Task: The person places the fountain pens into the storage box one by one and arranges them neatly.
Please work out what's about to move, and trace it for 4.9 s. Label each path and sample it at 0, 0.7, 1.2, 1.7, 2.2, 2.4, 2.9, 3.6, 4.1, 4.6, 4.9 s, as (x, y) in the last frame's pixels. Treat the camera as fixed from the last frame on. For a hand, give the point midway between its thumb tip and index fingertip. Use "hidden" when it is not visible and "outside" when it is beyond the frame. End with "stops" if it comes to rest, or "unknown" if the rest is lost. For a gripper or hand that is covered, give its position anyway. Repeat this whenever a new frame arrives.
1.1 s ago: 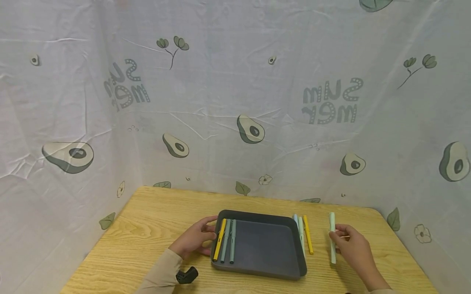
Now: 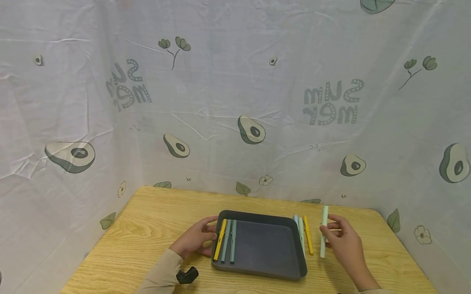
pale green fountain pen: (324, 232) (308, 234) (293, 233) (273, 235) (256, 240) (253, 241) (247, 241) (241, 243) stops
right hand: (328, 220) (311, 223) (296, 221) (275, 225) (258, 230) (255, 232) (251, 232) (245, 233) (243, 233) (274, 226) (311, 224)

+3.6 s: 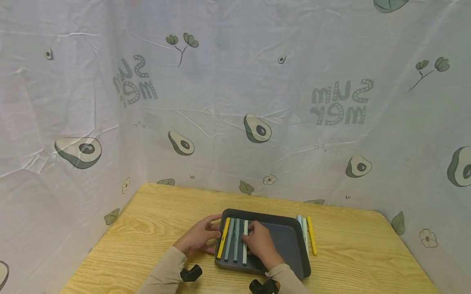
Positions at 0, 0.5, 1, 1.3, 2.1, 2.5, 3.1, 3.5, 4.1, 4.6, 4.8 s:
yellow fountain pen: (312, 235) (312, 235) (312, 235) (312, 235) (313, 236) (315, 238) (322, 245) (328, 251) (333, 257) stops
right hand: (249, 232) (247, 232) (278, 226) (316, 225) (317, 237) (319, 239) (326, 245) (331, 251) (333, 258) (332, 250) (328, 249)

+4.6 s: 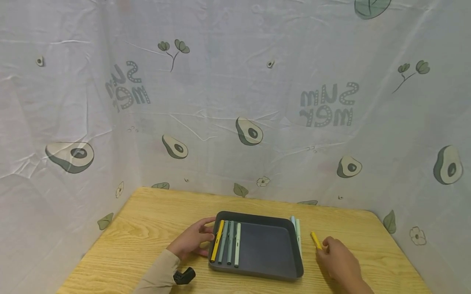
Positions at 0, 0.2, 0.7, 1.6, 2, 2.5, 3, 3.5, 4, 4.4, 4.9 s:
yellow fountain pen: (323, 254) (323, 253) (323, 252) (324, 255) (324, 257) (329, 259) (334, 257) (333, 252) (330, 246) (328, 243) (321, 240)
right hand: (325, 249) (321, 249) (322, 248) (325, 251) (328, 253) (333, 255) (336, 252) (334, 245) (333, 235) (331, 233) (325, 231)

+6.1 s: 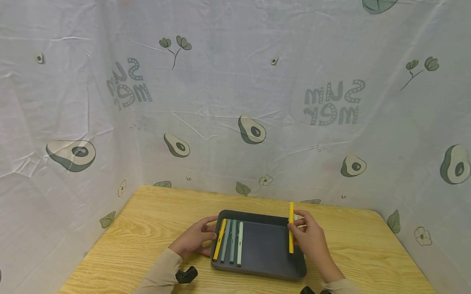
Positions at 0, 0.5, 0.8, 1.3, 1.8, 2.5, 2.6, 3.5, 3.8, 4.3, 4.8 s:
yellow fountain pen: (291, 228) (273, 228) (265, 233) (256, 241) (250, 243) stops
right hand: (295, 218) (276, 220) (268, 223) (260, 234) (253, 234) (252, 234) (255, 233) (314, 229) (307, 233) stops

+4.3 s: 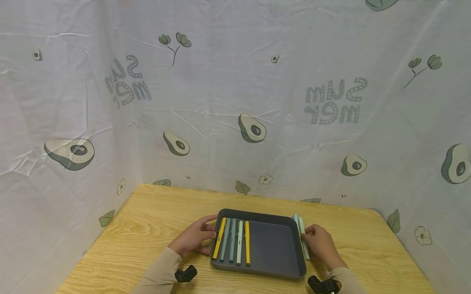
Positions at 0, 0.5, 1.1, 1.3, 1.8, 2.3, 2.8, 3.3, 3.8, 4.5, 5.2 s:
pale green fountain pen: (304, 238) (306, 239) (309, 241) (311, 244) (318, 247) (322, 246) (322, 247) (324, 252) (323, 247) (322, 241) (315, 237)
right hand: (307, 233) (308, 235) (311, 237) (314, 240) (321, 243) (322, 239) (323, 242) (325, 246) (326, 238) (326, 230) (319, 227)

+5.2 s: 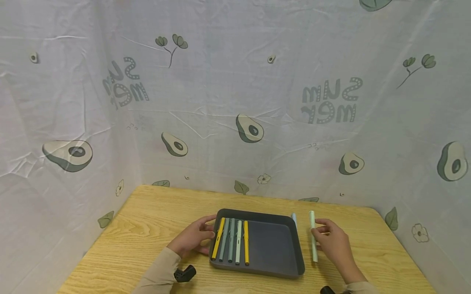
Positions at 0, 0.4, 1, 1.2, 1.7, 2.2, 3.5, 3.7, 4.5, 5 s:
pale green fountain pen: (313, 236) (294, 231) (266, 240) (264, 242) (258, 243) (254, 243) stops
light blue fountain pen: (295, 219) (295, 219) (295, 219) (295, 219) (295, 219) (295, 219) (295, 219) (295, 219) (295, 219) (299, 234)
right hand: (317, 226) (298, 221) (270, 230) (268, 232) (262, 233) (259, 232) (315, 236) (313, 234) (302, 227) (303, 231)

